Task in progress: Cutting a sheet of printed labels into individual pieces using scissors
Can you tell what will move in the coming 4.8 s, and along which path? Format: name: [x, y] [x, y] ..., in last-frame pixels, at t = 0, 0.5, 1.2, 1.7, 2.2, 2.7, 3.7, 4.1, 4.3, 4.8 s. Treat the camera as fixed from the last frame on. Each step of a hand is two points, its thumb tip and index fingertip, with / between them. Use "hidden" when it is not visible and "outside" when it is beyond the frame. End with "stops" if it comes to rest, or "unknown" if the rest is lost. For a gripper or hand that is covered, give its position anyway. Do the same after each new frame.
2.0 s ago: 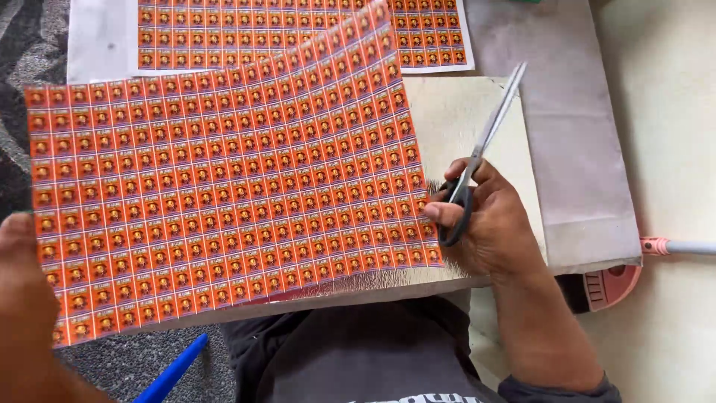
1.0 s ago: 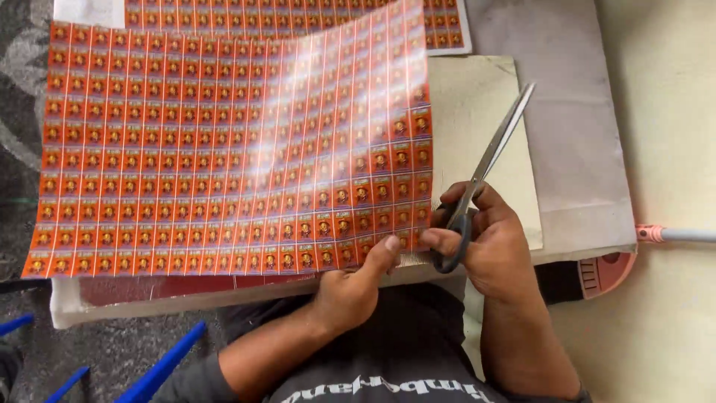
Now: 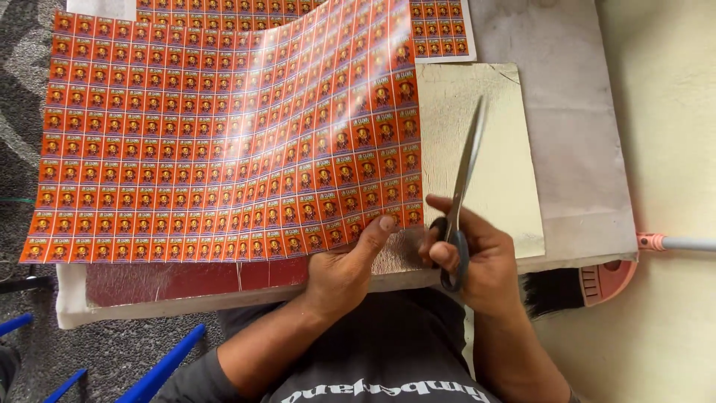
black-handled steel scissors: [459, 201] [409, 296] [403, 276] [403, 259] stops
right hand: [429, 250]/[431, 206] [399, 339]/[389, 292] [390, 314]/[383, 268] [392, 302]/[384, 255] stops

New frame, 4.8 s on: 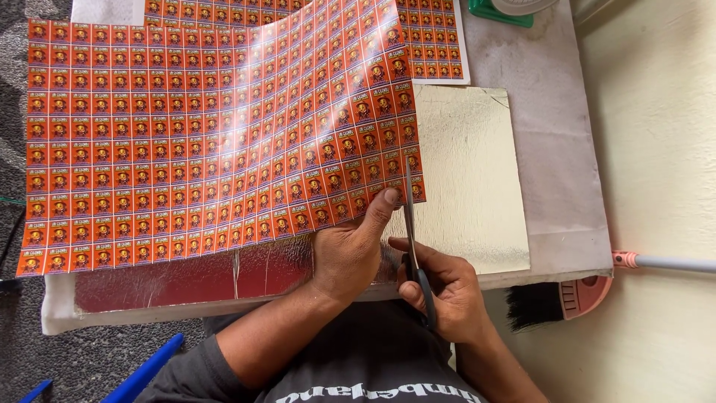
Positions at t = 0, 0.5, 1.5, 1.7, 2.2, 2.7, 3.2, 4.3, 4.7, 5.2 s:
left hand: [389, 191]/[391, 178] [389, 192]/[392, 180] [389, 193]/[391, 180] [389, 193]/[391, 180] [389, 192]/[390, 179] [389, 193]/[392, 181] [389, 193]/[393, 179] [395, 198]/[397, 189] [394, 198]/[396, 189] [396, 203]/[399, 203]

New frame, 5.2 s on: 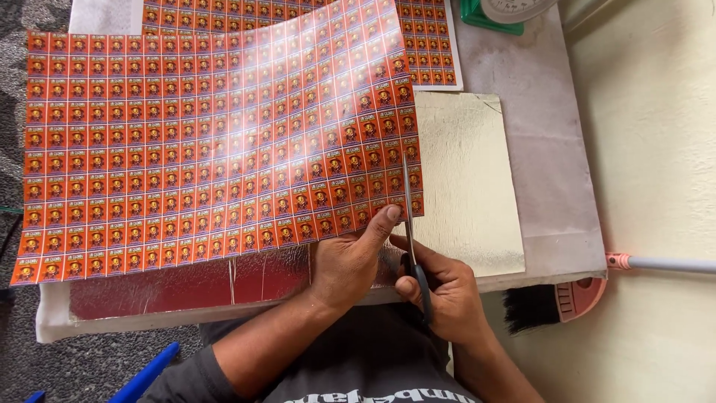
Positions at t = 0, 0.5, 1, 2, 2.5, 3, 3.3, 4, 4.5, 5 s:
black-handled steel scissors: [411, 235] [410, 234] [408, 234] [406, 230] [407, 229] [407, 227] [407, 227] [407, 223] stops
left hand: [391, 209]/[395, 208] [392, 210]/[395, 220] [389, 211]/[394, 206] [388, 212]/[392, 208] [389, 214]/[394, 211] [389, 214]/[392, 202] [389, 214]/[393, 203] [390, 218]/[388, 240] [390, 219]/[392, 234] [389, 217]/[385, 248]
right hand: [399, 282]/[393, 238] [399, 280]/[393, 236] [397, 280]/[391, 238] [394, 274]/[387, 231] [393, 273]/[388, 230] [393, 269]/[389, 225] [394, 269]/[389, 223] [393, 263]/[383, 237] [392, 263]/[383, 235] [392, 261]/[385, 229]

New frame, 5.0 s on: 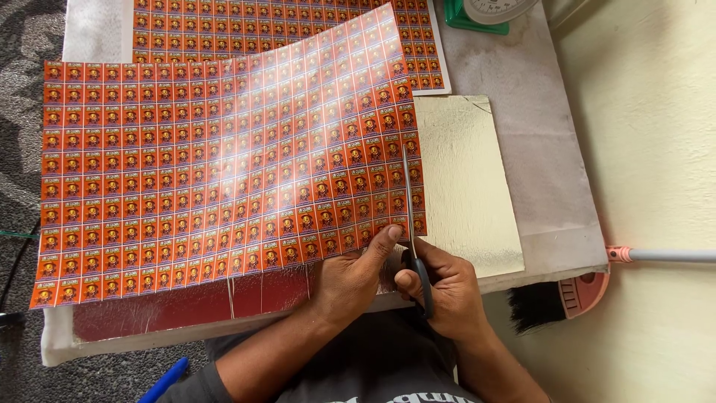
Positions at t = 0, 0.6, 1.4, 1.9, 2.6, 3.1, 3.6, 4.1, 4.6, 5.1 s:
orange printed label sheet without border: [235, 168] [232, 168] [233, 169] [287, 158] [313, 194] [287, 187] [269, 191] stops
black-handled steel scissors: [412, 231] [411, 225] [411, 224] [445, 240] [457, 259] [466, 242] [462, 236] [471, 245] stops
left hand: [394, 228]/[391, 259] [394, 227]/[399, 245] [393, 227]/[399, 226] [328, 380]/[405, 343] [387, 72]/[377, 22] [320, 76]/[282, 69] [303, 78]/[272, 64] [304, 77]/[269, 64] [303, 77]/[269, 62] [304, 80]/[274, 62]
right hand: [398, 273]/[390, 240] [399, 266]/[389, 239] [396, 265]/[389, 248] [432, 286]/[425, 239] [452, 314]/[445, 268] [460, 277]/[480, 232] [456, 272]/[454, 217] [457, 265]/[454, 212] [456, 258]/[461, 216] [456, 259]/[457, 204]

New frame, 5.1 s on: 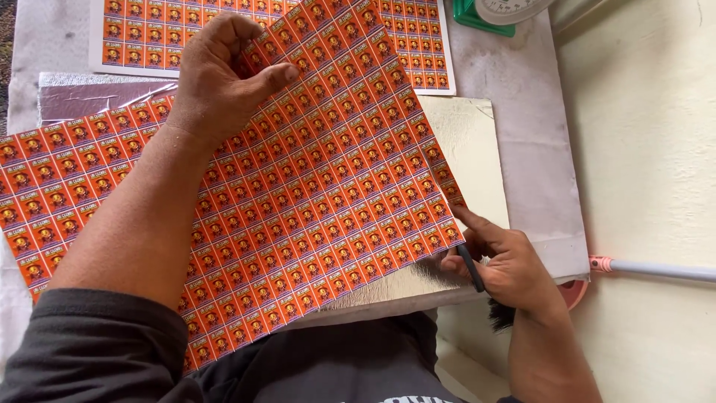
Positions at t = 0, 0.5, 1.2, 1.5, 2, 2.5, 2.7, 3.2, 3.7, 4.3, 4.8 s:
right hand: [448, 263]/[451, 206] [446, 262]/[440, 222] [435, 257]/[430, 216] [438, 257]/[432, 213] [440, 250]/[434, 215] [437, 251]/[431, 214] [438, 254]/[430, 217] [433, 254]/[431, 210] [436, 238]/[429, 196] [435, 235]/[432, 193] [440, 238]/[428, 198]

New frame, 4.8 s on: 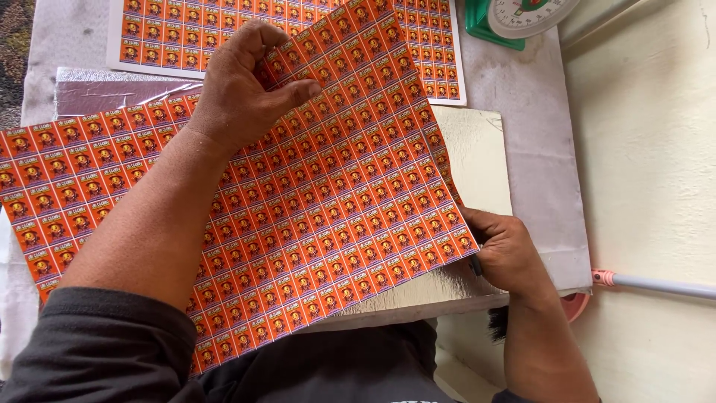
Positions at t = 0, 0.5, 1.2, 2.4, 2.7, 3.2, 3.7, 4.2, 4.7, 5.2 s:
left hand: [318, 87]/[286, 50] [319, 90]/[286, 50] [318, 90]/[288, 50] [318, 92]/[303, 35] stops
right hand: [449, 248]/[438, 208] [441, 237]/[440, 194] [437, 239]/[437, 194] [430, 235]/[427, 191] [431, 230]/[428, 187] [428, 234]/[427, 188] [430, 228]/[426, 187] [425, 231]/[426, 187] stops

